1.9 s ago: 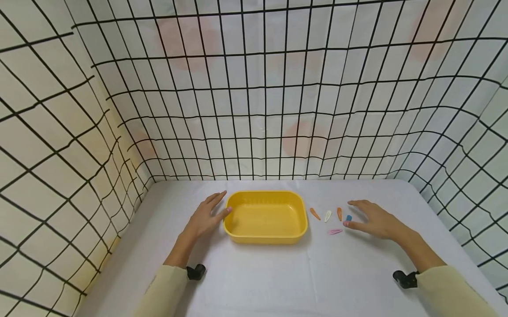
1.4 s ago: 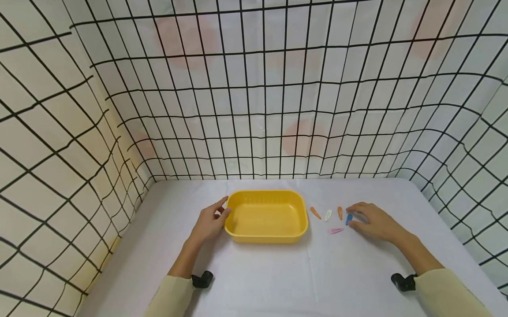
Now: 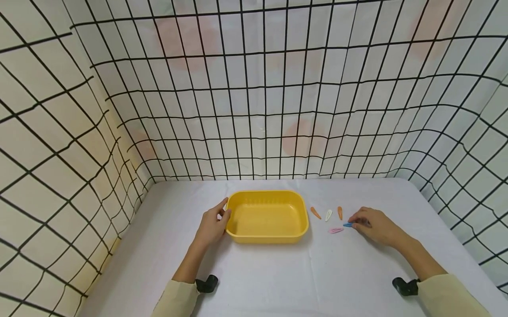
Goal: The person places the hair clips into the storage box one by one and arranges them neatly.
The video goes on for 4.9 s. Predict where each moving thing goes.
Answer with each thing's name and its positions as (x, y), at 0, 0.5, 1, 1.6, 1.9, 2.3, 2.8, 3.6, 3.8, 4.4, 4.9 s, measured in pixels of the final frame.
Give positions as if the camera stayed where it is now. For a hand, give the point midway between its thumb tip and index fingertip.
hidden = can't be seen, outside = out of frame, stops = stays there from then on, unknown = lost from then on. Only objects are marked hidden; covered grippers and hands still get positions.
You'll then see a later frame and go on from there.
blue hair clip: (348, 225) (347, 220) (344, 216) (326, 209) (318, 205) (299, 206) (280, 207) (258, 211) (252, 214) (242, 220) (240, 221)
right hand: (354, 224) (354, 222) (349, 217) (330, 209) (321, 205) (303, 206) (285, 208) (262, 211) (256, 214) (247, 219) (245, 220)

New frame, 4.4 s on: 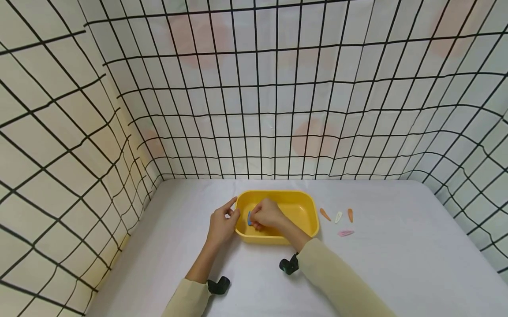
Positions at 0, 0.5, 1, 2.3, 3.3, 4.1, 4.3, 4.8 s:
right hand: (255, 219) (252, 220) (257, 216) (305, 202) (350, 214) (356, 229) (353, 227) (350, 232)

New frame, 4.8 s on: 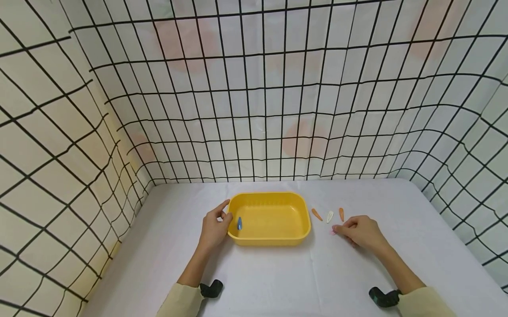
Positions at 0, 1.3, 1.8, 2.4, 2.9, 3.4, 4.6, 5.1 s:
pink hair clip: (337, 231) (340, 228) (340, 227) (339, 223) (336, 218) (326, 211) (295, 207) (279, 208)
right hand: (341, 231) (344, 231) (344, 231) (341, 224) (338, 216) (328, 209) (299, 207) (284, 207)

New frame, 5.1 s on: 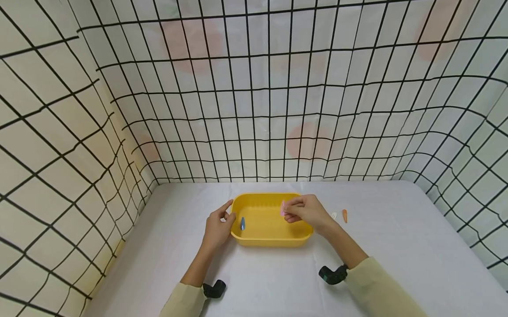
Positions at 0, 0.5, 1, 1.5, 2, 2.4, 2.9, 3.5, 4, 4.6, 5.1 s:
pink hair clip: (283, 209) (271, 215) (259, 219) (253, 220) (252, 223) stops
right hand: (288, 208) (276, 214) (262, 217) (256, 219) (255, 222) (255, 222) (257, 220) (269, 214) (288, 208) (319, 202) (343, 205)

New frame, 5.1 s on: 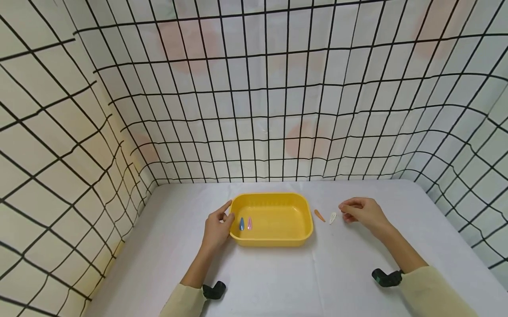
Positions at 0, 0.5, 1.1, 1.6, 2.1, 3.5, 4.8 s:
right hand: (342, 205) (350, 207) (348, 207) (351, 212) (350, 224) (351, 220) (340, 213)

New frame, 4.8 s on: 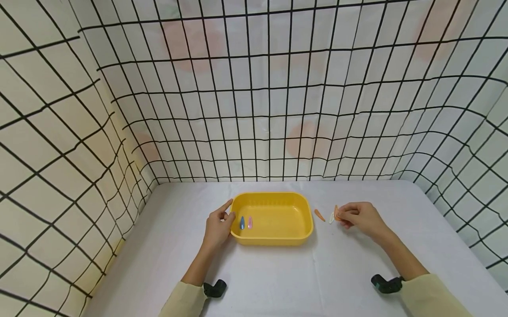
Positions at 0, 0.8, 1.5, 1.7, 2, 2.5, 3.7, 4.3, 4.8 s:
orange hair clip: (336, 212) (318, 206) (303, 205) (297, 207) (288, 208) (278, 208) (260, 217) (258, 221) (258, 223)
right hand: (339, 213) (323, 205) (306, 204) (300, 206) (292, 207) (282, 207) (264, 218) (263, 222) (263, 222)

